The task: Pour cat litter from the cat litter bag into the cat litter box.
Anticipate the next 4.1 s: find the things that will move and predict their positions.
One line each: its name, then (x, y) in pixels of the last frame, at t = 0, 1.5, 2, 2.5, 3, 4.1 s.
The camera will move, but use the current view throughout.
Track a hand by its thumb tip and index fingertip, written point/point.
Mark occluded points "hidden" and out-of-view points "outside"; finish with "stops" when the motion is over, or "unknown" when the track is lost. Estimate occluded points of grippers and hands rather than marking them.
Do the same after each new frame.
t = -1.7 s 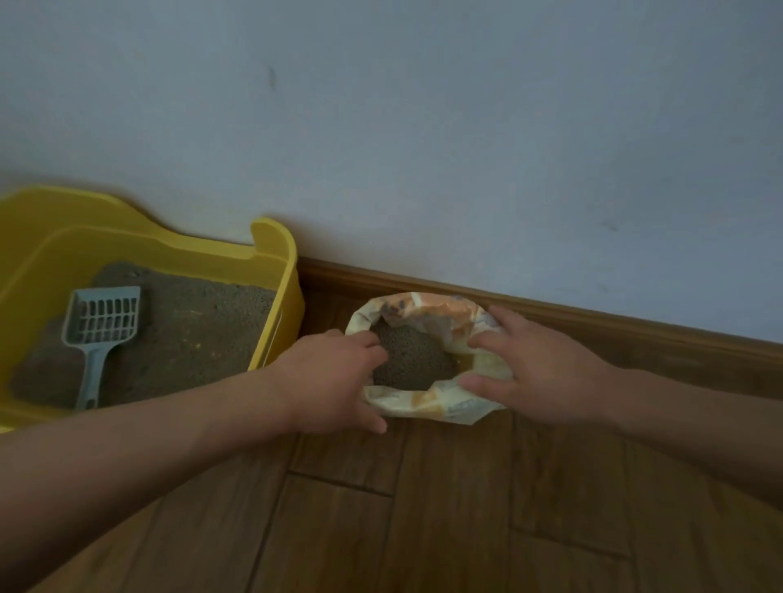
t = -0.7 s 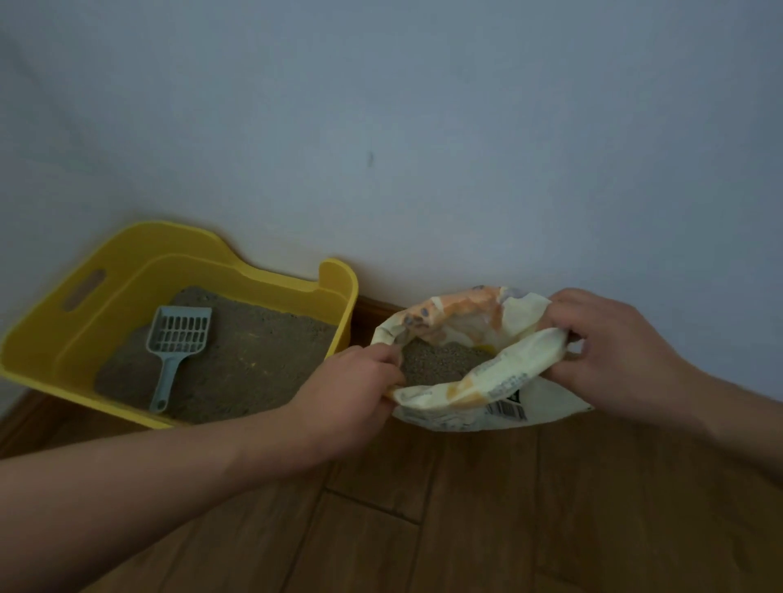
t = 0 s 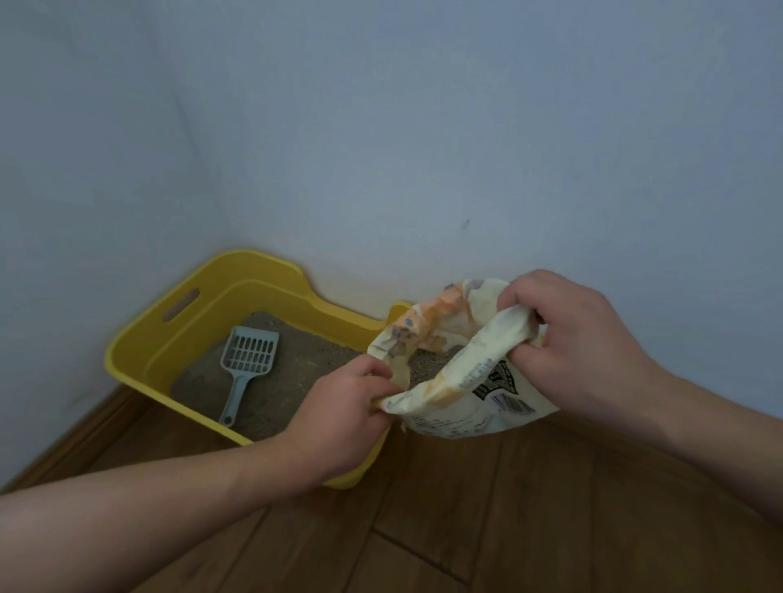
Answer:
cream and orange cat litter bag: (462, 364) (421, 375) (414, 373) (410, 370) (407, 368) (403, 364)
left hand: (399, 405)/(409, 390) (372, 418)/(379, 396) (373, 421)/(375, 399) (371, 423)/(371, 396) (369, 427)/(367, 389) (359, 426)/(365, 404)
right hand: (516, 340)/(501, 322) (372, 317)/(331, 287) (360, 316)/(317, 278) (355, 313)/(313, 272) (354, 313)/(312, 271) (349, 306)/(307, 269)

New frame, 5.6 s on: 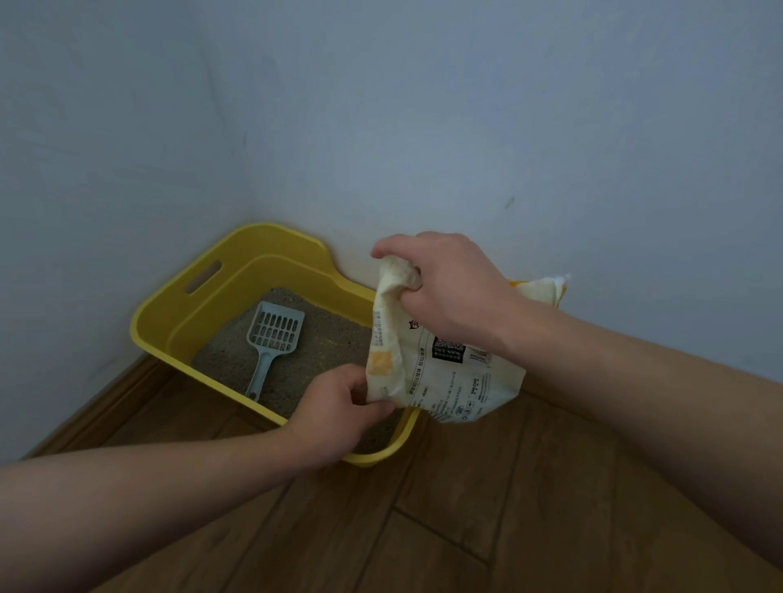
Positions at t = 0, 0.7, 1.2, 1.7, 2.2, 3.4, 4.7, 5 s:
cream and orange cat litter bag: (450, 346) (478, 351) (498, 356) (515, 365) (538, 379) (544, 406) (551, 422) (541, 419)
left hand: (391, 403)/(395, 383) (416, 397)/(418, 386) (434, 396)/(435, 391) (447, 393)/(457, 389) (483, 391)/(491, 386) (506, 415)/(519, 409) (528, 445)/(528, 419) (548, 406)/(542, 379)
right hand: (407, 285)/(369, 249) (497, 298)/(472, 261) (545, 307)/(532, 279) (589, 332)/(573, 308) (630, 369)/(633, 356) (624, 425)/(630, 414) (627, 477)/(629, 441) (613, 442)/(612, 412)

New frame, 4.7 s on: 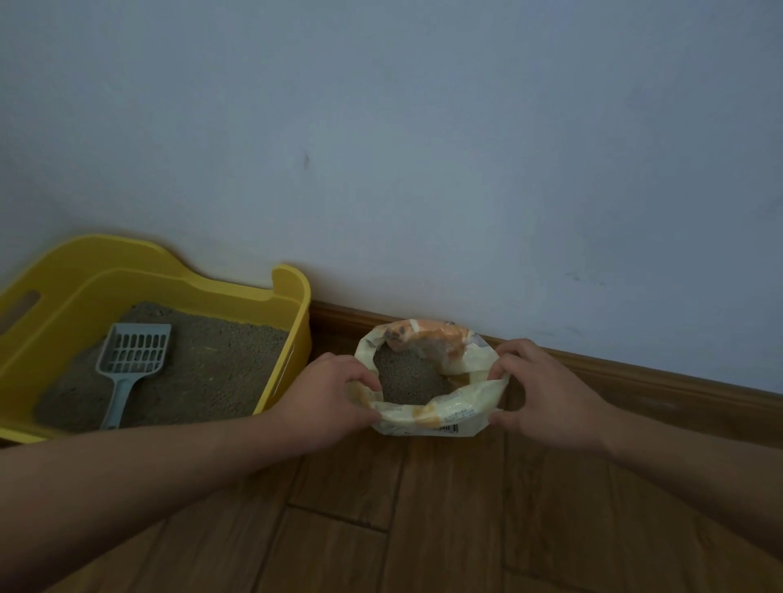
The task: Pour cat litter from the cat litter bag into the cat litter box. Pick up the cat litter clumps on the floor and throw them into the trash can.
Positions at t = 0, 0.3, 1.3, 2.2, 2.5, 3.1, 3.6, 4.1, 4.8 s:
grey cat litter clumps: (86, 533) (86, 533) (86, 533) (86, 533) (86, 533) (86, 533) (86, 533) (87, 520) (45, 541)
grey cat litter clumps: (110, 524) (110, 524) (110, 524) (110, 524) (110, 524) (110, 524) (110, 524) (109, 521) (91, 539)
left hand: (385, 412)/(384, 385) (389, 369)/(389, 342) outside outside outside (35, 554)/(76, 497) (65, 529)/(98, 496) (89, 510)/(103, 497) (43, 550)/(73, 512)
right hand: (484, 417)/(486, 382) (461, 388)/(461, 358) unknown

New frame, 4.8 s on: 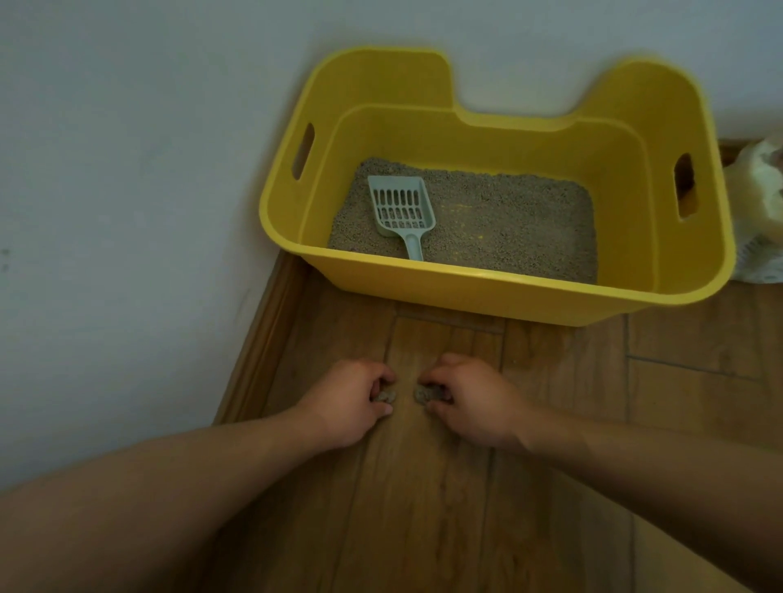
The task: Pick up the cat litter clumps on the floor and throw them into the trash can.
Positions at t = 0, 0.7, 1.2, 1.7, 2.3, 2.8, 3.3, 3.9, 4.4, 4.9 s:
grey cat litter clumps: (385, 395) (348, 385) (351, 401) (363, 404) (396, 387) (464, 379) (608, 341) hidden hidden hidden
grey cat litter clumps: (428, 394) (418, 385) (408, 394) (415, 395) (441, 383) (516, 380) (698, 360) hidden hidden hidden
left hand: (396, 401)/(400, 369) (356, 383)/(357, 370) (359, 403)/(358, 390) (373, 410)/(376, 394) (407, 394)/(412, 377) (479, 392)/(488, 377) (633, 359)/(649, 324) unknown
right hand: (422, 401)/(413, 372) (412, 390)/(409, 378) (399, 397)/(392, 381) (406, 397)/(399, 379) (429, 391)/(424, 379) (501, 392)/(494, 378) (657, 379)/(672, 352) unknown

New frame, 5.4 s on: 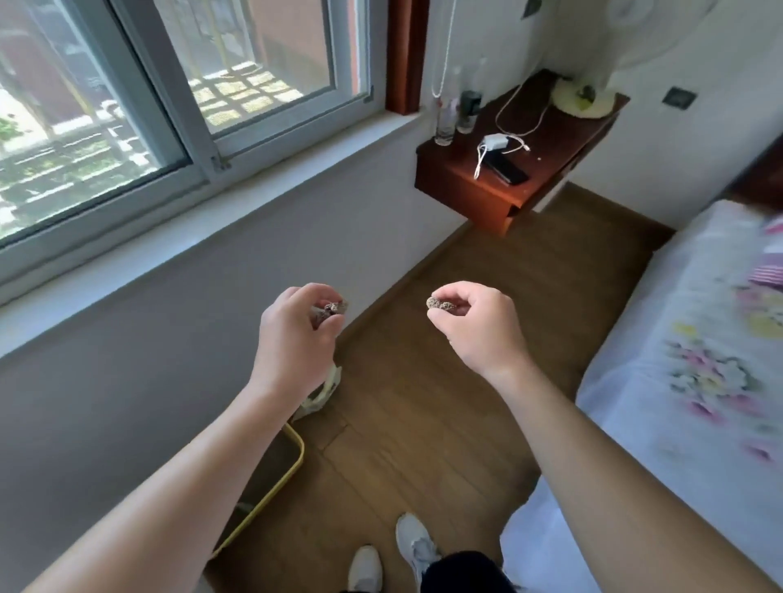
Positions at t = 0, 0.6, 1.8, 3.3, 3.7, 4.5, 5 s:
grey cat litter clumps: (327, 311) (630, 397) hidden hidden hidden hidden hidden
grey cat litter clumps: (442, 304) (770, 460) hidden hidden hidden hidden hidden
left hand: (340, 313)/(342, 298) (639, 405)/(655, 393) unknown
right hand: (435, 308)/(431, 301) (756, 462)/(752, 446) unknown

